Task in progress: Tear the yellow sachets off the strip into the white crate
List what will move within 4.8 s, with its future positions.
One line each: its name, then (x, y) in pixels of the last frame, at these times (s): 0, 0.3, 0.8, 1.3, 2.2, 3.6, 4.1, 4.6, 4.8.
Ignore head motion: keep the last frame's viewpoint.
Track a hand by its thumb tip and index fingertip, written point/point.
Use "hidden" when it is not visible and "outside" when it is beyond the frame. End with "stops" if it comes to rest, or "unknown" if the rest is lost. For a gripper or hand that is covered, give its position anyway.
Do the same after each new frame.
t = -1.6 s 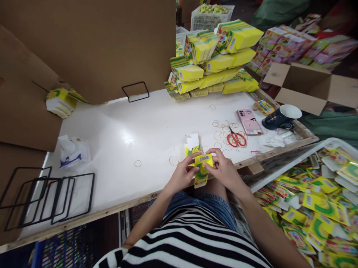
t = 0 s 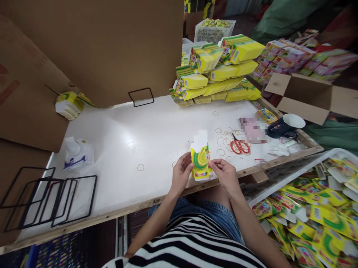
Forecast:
yellow sachet carton: (201, 161) (199, 168) (201, 174) (203, 166) (208, 176) (264, 199) hidden hidden hidden
yellow sachet carton: hidden hidden (196, 149) (196, 149) (196, 149) (196, 149) (202, 159) (201, 170) (201, 169)
left hand: (194, 164)/(191, 155) (195, 168)/(202, 160) (197, 169)/(203, 164) (201, 167)/(195, 156) (207, 178)/(201, 158) (211, 179)/(211, 162) (204, 181)/(205, 163) (196, 169)/(202, 162) (200, 172)/(206, 163)
right hand: (209, 162)/(209, 164) (206, 168)/(207, 170) (210, 161)/(206, 153) (209, 162)/(209, 160) (213, 163)/(209, 157) (248, 174)/(251, 177) (205, 165)/(208, 166) (207, 169)/(207, 166) (205, 171)/(205, 167)

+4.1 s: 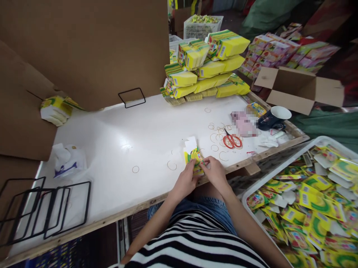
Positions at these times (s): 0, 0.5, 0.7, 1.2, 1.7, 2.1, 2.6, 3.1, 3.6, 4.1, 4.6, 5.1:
yellow sachet carton: (194, 158) (190, 169) (189, 168) (190, 167) (194, 170) (197, 177) (197, 173) (198, 172) (228, 186) hidden hidden hidden
yellow sachet carton: hidden hidden hidden hidden hidden (191, 153) (191, 153) (191, 153) (191, 153) (193, 158) (195, 168) (194, 165)
left hand: (199, 178)/(198, 161) (189, 168)/(195, 160) (192, 170)/(199, 161) (191, 164)/(195, 164) (195, 172)/(189, 155) (198, 176)/(188, 155) (197, 174)/(196, 160) (198, 173)/(196, 159) (204, 174)/(204, 163) (196, 174)/(200, 164) (193, 170)/(197, 158) (195, 165)/(192, 159)
right hand: (199, 163)/(202, 163) (200, 167)/(201, 164) (198, 169)/(198, 165) (199, 169)/(200, 170) (202, 166)/(200, 153) (202, 161)/(199, 155) (204, 166)/(196, 161) (200, 167)/(198, 157) (222, 170)/(223, 172) (199, 159)/(201, 160) (200, 166)/(200, 163) (198, 165)/(204, 164)

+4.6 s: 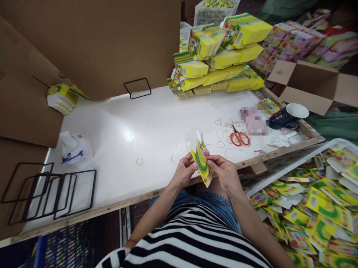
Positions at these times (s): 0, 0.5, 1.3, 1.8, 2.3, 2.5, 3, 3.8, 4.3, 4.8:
yellow sachet carton: (202, 163) (200, 160) (208, 176) (206, 170) (211, 173) (269, 174) hidden hidden hidden hidden
yellow sachet carton: hidden hidden (198, 148) (198, 148) (198, 148) (198, 148) (199, 154) (198, 158) (205, 178) (205, 169)
left hand: (199, 165)/(203, 153) (200, 160)/(197, 153) (207, 177)/(199, 150) (203, 173)/(209, 157) (212, 173)/(210, 158) (207, 168)/(208, 156) (202, 167)/(202, 156) (198, 157)/(196, 152) (205, 174)/(200, 158) (204, 170)/(206, 156)
right hand: (206, 162)/(205, 158) (204, 160)/(209, 160) (213, 164)/(210, 165) (209, 166)/(207, 156) (218, 163)/(215, 158) (246, 167)/(249, 164) (209, 154)/(211, 157) (204, 163)/(208, 164) (211, 161)/(208, 165) (209, 164)/(205, 154)

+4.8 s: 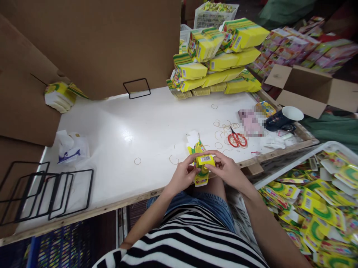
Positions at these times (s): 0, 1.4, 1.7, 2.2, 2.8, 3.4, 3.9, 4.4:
yellow sachet carton: (195, 147) (195, 147) (197, 153) (198, 162) (203, 164) (204, 172) (203, 169) (272, 174)
left hand: (202, 170)/(204, 156) (201, 168)/(204, 161) (199, 170)/(204, 163) (197, 164)/(202, 151) (201, 164)/(194, 146) (203, 169)/(201, 157) (202, 167)/(201, 154) (205, 167)/(206, 156)
right hand: (207, 165)/(203, 154) (236, 161)/(238, 155) (202, 155)/(206, 156) (204, 163)/(205, 161) (208, 162)/(210, 145) (216, 158)/(207, 158) (206, 162)/(206, 154) (248, 168)/(253, 162)

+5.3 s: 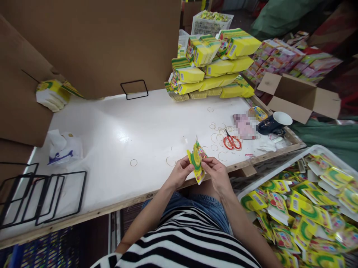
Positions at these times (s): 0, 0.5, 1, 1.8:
yellow sachet carton: (197, 162) (199, 160) (203, 178) (203, 170)
left hand: (195, 167)/(201, 158) (196, 162)/(185, 147) (201, 176)/(198, 158) (200, 171)/(199, 156)
right hand: (201, 163)/(202, 161) (201, 163)/(205, 154) (208, 166)/(203, 168) (201, 165)/(203, 157)

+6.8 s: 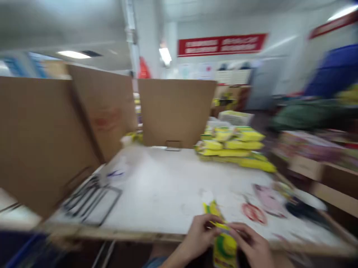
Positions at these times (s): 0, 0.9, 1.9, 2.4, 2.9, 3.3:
yellow sachet carton: (225, 246) (243, 236) hidden hidden hidden hidden
yellow sachet carton: (211, 208) (211, 208) (214, 200) (212, 198) (208, 198) (207, 197)
left hand: (224, 230)/(224, 223) (237, 218)/(239, 210) (221, 230)/(224, 222) (206, 197)/(208, 194) (204, 193)/(211, 194) (204, 193)/(204, 193)
right hand: (231, 230)/(228, 229) (249, 219)/(247, 219) (222, 210)/(224, 211) (221, 201)/(223, 207) (212, 202)/(212, 205) (210, 202)/(211, 208)

